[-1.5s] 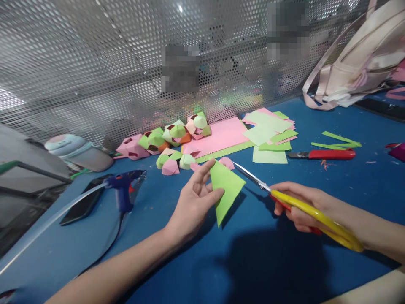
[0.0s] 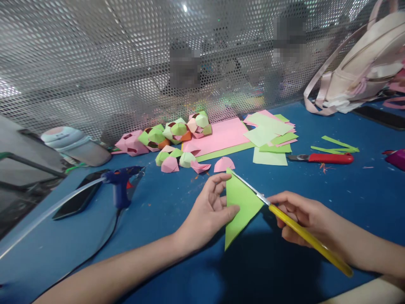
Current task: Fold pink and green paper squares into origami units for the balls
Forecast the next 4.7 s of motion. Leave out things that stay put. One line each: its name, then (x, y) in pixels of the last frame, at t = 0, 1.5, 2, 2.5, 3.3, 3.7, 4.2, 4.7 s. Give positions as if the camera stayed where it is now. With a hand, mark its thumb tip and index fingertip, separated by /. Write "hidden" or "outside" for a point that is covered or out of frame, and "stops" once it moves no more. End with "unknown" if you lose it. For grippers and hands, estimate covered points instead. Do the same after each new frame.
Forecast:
green paper square: (240, 205) (247, 216) (244, 217) (244, 217) (242, 214) stops
scissors with yellow and red handles: (280, 215) hidden (291, 229) stops
left hand: (243, 206)/(232, 180) (247, 219)/(239, 188) (244, 216)/(235, 185) (244, 215)/(235, 184) stops

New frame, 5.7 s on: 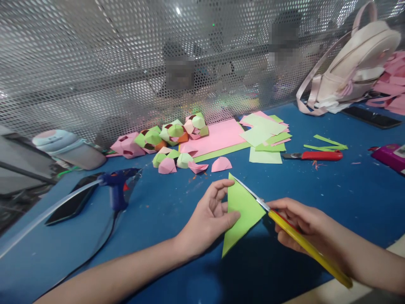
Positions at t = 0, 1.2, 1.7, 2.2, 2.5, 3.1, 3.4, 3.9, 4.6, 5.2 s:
green paper square: (242, 211) (252, 239) (226, 192) (219, 182) (217, 181) (218, 172) (220, 172) (223, 171) (231, 178) (234, 189)
scissors with yellow and red handles: (280, 221) (312, 179) (317, 172) stops
left hand: (242, 213)/(234, 185) (253, 240)/(252, 208) (227, 192)/(221, 170) (219, 181)/(212, 163) (218, 179)/(211, 159) (222, 186)/(215, 162) (212, 177)/(213, 166) (215, 179)/(217, 168) (217, 181)/(215, 185) (218, 187)/(226, 175)
right hand: (273, 210)/(265, 210) (314, 183)/(308, 168) (262, 188)/(243, 185) (242, 185)/(240, 187) (228, 177)/(231, 183) (232, 169)/(233, 182) (231, 174)/(234, 183) (235, 171)/(239, 173) (238, 174)/(235, 171) (246, 182)/(230, 176)

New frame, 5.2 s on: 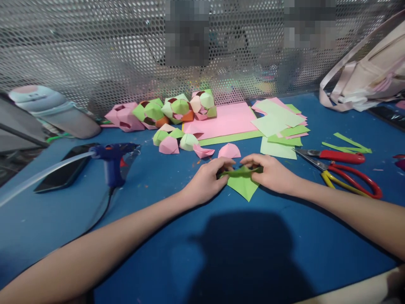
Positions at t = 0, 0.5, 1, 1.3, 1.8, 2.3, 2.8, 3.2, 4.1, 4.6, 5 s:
green paper square: (244, 180) (244, 184) (244, 180) (239, 175) (237, 178) (238, 179) (235, 185) (234, 191) (236, 178) (235, 180) (233, 174)
left hand: (226, 176)/(236, 164) (225, 178)/(240, 167) (227, 177)/(234, 164) (229, 171)/(226, 173) (229, 176)/(231, 170) (229, 176)/(228, 172) (222, 181)/(228, 179) (220, 185)/(233, 180) (230, 172)/(229, 170) (230, 175)/(226, 168) (226, 166)/(227, 159)
right hand: (257, 174)/(240, 165) (253, 174)/(244, 173) (260, 168)/(251, 165) (253, 162)/(250, 151) (246, 170)/(244, 159) (247, 173)/(236, 147) (247, 181)/(234, 161) (247, 183)/(231, 169) (244, 174)/(240, 161) (247, 169)/(249, 170) (246, 167)/(254, 172)

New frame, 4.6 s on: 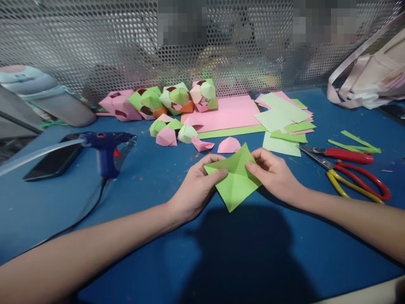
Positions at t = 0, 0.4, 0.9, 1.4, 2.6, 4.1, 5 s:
green paper square: (235, 177) (233, 169) (228, 171) (237, 162) (234, 169) (233, 172) (232, 171)
left hand: (230, 170)/(226, 163) (225, 160)/(227, 153) (221, 158)/(223, 153) (230, 167)/(228, 153) (228, 165)/(230, 155) (233, 170)/(232, 158) (232, 169)/(232, 161)
right hand: (248, 164)/(250, 166) (247, 163)/(255, 168) (262, 143)/(257, 154) (249, 156)/(249, 155) (250, 155)/(248, 162) (244, 167)/(242, 164) (245, 163)/(245, 160)

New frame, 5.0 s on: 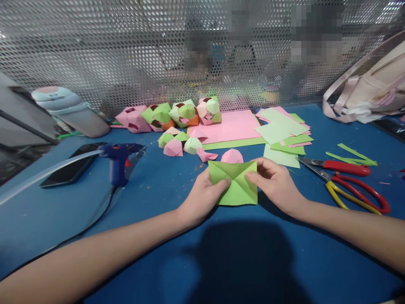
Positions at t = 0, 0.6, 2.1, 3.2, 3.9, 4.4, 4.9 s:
green paper square: (234, 182) (240, 195) (233, 196) (235, 198) stops
left hand: (234, 179)/(235, 171) (236, 182)/(241, 181) (234, 181)/(231, 186) (233, 187)/(237, 186) (237, 185)/(233, 193) (235, 185)/(229, 194) (232, 188)/(239, 187)
right hand: (247, 174)/(247, 171) (246, 174)/(242, 175) (242, 185)/(235, 176) (248, 187)/(237, 188) (245, 185)/(240, 189) (244, 188)/(241, 188) (250, 190)/(239, 193)

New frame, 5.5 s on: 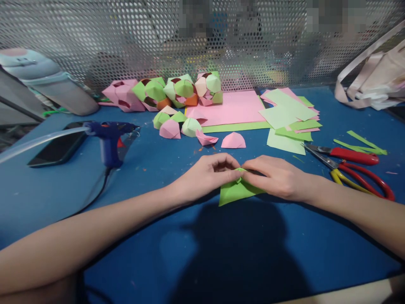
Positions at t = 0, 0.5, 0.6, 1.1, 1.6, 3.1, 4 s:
green paper square: (237, 188) (239, 184) (239, 185) (239, 184) (237, 180) (235, 184) (237, 179)
right hand: (252, 181)/(243, 181) (251, 173)/(240, 172) (252, 174)/(240, 174) (250, 170)/(239, 169) (246, 169)/(246, 172) (250, 176)/(239, 178) (247, 167)/(241, 169)

